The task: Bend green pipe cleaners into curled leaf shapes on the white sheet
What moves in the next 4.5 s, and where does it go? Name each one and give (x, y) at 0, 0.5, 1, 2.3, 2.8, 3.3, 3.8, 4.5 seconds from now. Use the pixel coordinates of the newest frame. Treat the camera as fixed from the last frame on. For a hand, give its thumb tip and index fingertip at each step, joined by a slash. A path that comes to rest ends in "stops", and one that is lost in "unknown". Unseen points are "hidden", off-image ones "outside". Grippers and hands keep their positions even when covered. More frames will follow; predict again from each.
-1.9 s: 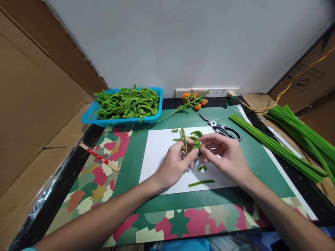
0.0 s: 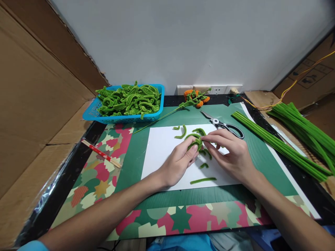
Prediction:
left hand: (203, 145)/(199, 152) (201, 144)/(197, 150) (202, 145)/(201, 149) (199, 145)/(195, 152) (202, 146)/(198, 157) (203, 146)/(194, 159) (202, 144)/(195, 154) (203, 144)/(200, 150)
right hand: (208, 143)/(200, 141) (205, 147)/(201, 150) (209, 144)/(203, 144) (207, 146)/(203, 146) (206, 147)/(200, 147) (210, 143)/(205, 144) (208, 145)/(202, 145) (211, 141)/(205, 139)

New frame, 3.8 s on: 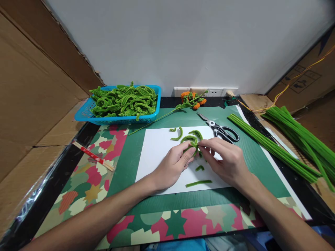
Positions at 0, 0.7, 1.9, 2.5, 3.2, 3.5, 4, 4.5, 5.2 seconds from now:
green pipe cleaner leaf: (193, 146) (192, 145) (193, 147) (193, 148) (194, 149) (194, 148) (194, 147) (193, 151) (197, 154)
left hand: (198, 147)/(191, 157) (199, 147)/(196, 153) (202, 153)/(199, 154) (202, 156)/(201, 156) (202, 156)/(199, 158) (202, 156)/(198, 158) (200, 151)/(199, 156) (205, 158)/(198, 163) (206, 159)/(201, 167)
right hand: (203, 148)/(197, 148) (206, 144)/(201, 142) (200, 153)/(202, 154) (200, 154)/(202, 154) (201, 155)/(202, 159) (201, 155)/(202, 159) (202, 151)/(202, 153) (199, 153)/(201, 158) (204, 147)/(199, 144)

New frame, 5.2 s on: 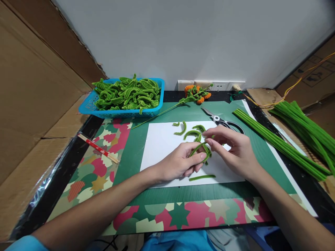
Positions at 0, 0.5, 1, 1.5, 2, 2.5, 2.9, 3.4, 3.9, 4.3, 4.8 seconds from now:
green pipe cleaner leaf: (200, 148) (195, 141) (193, 142) (194, 145) (195, 145) (195, 143) (193, 144) (196, 147) (194, 146) (196, 144) (194, 138)
left hand: (210, 153)/(205, 161) (203, 142)/(198, 147) (203, 142)/(199, 146) (204, 145)/(200, 151) (206, 146)/(199, 153) (202, 144)/(200, 149) (201, 143)/(198, 150) (204, 149)/(200, 156) (204, 146)/(199, 152) (202, 144)/(199, 151) (203, 140)/(199, 145)
right hand: (208, 141)/(203, 138) (207, 141)/(203, 142) (205, 145)/(204, 150) (206, 144)/(209, 155) (207, 143)/(210, 153) (207, 142)/(204, 141) (205, 145)/(199, 144) (205, 143)/(205, 153) (203, 143)/(203, 149) (205, 140)/(203, 142) (206, 139)/(203, 142)

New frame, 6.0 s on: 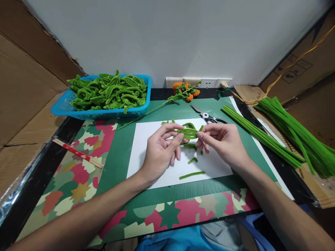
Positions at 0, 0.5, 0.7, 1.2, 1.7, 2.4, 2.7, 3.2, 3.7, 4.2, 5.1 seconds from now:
green pipe cleaner leaf: (188, 133) (189, 136) (189, 136) (191, 135) (188, 142) (184, 144) (183, 143) (182, 144) stops
left hand: (188, 137)/(182, 129) (187, 138)/(185, 135) (186, 138)/(184, 137) (189, 139)/(185, 135) (195, 148)/(192, 139) (192, 148)/(191, 144) (190, 143)/(187, 152) (191, 143)/(189, 146) (191, 141)/(187, 143) (191, 142)/(188, 145) (192, 145)/(189, 146)
right hand: (196, 136)/(199, 140) (196, 138)/(200, 142) (197, 137)/(200, 141) (198, 135)/(196, 135) (194, 141)/(195, 145) (190, 146)/(189, 147) (194, 142)/(188, 141) (194, 143)/(190, 145) (193, 145)/(192, 152) (195, 146)/(195, 153) (193, 145)/(201, 160)

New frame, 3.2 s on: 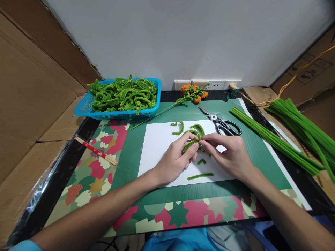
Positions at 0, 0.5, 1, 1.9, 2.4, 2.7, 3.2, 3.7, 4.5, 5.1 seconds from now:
left hand: (200, 143)/(198, 146) (200, 142)/(196, 143) (200, 142)/(197, 145) (202, 146)/(198, 146) (202, 149)/(201, 150) (201, 146)/(199, 145) (198, 141)/(196, 143) (201, 143)/(198, 144) (204, 149)/(199, 153) (203, 147)/(200, 149)
right hand: (203, 143)/(199, 145) (202, 146)/(201, 152) (204, 146)/(204, 153) (202, 145)/(210, 160) (203, 147)/(209, 162) (202, 148)/(209, 161) (204, 145)/(195, 139) (205, 143)/(199, 142) (202, 150)/(211, 161) (201, 146)/(212, 161)

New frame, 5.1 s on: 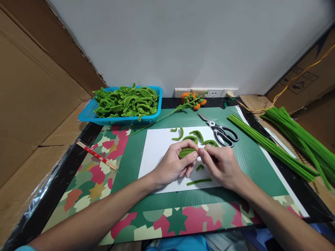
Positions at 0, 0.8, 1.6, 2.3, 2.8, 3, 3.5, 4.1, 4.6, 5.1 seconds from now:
green pipe cleaner leaf: (188, 152) (190, 151) (191, 154) (195, 165) (196, 156) (197, 157) (190, 157) (193, 151) (196, 159) (193, 162)
left hand: (202, 153)/(199, 155) (202, 150)/(198, 151) (200, 158)/(196, 164) (206, 158)/(202, 163) (199, 158)/(199, 159) (200, 150)/(200, 157) (203, 157)/(195, 160) (208, 153)/(206, 161) (204, 149)/(201, 158) (205, 154)/(200, 160)
right hand: (201, 152)/(211, 166) (200, 144)/(210, 160) (195, 145)/(208, 160) (204, 156)/(206, 165) (199, 149)/(210, 164) (204, 150)/(209, 164) (200, 148)/(209, 164) (208, 144)/(211, 160) (207, 145)/(210, 158) (204, 147)/(210, 160)

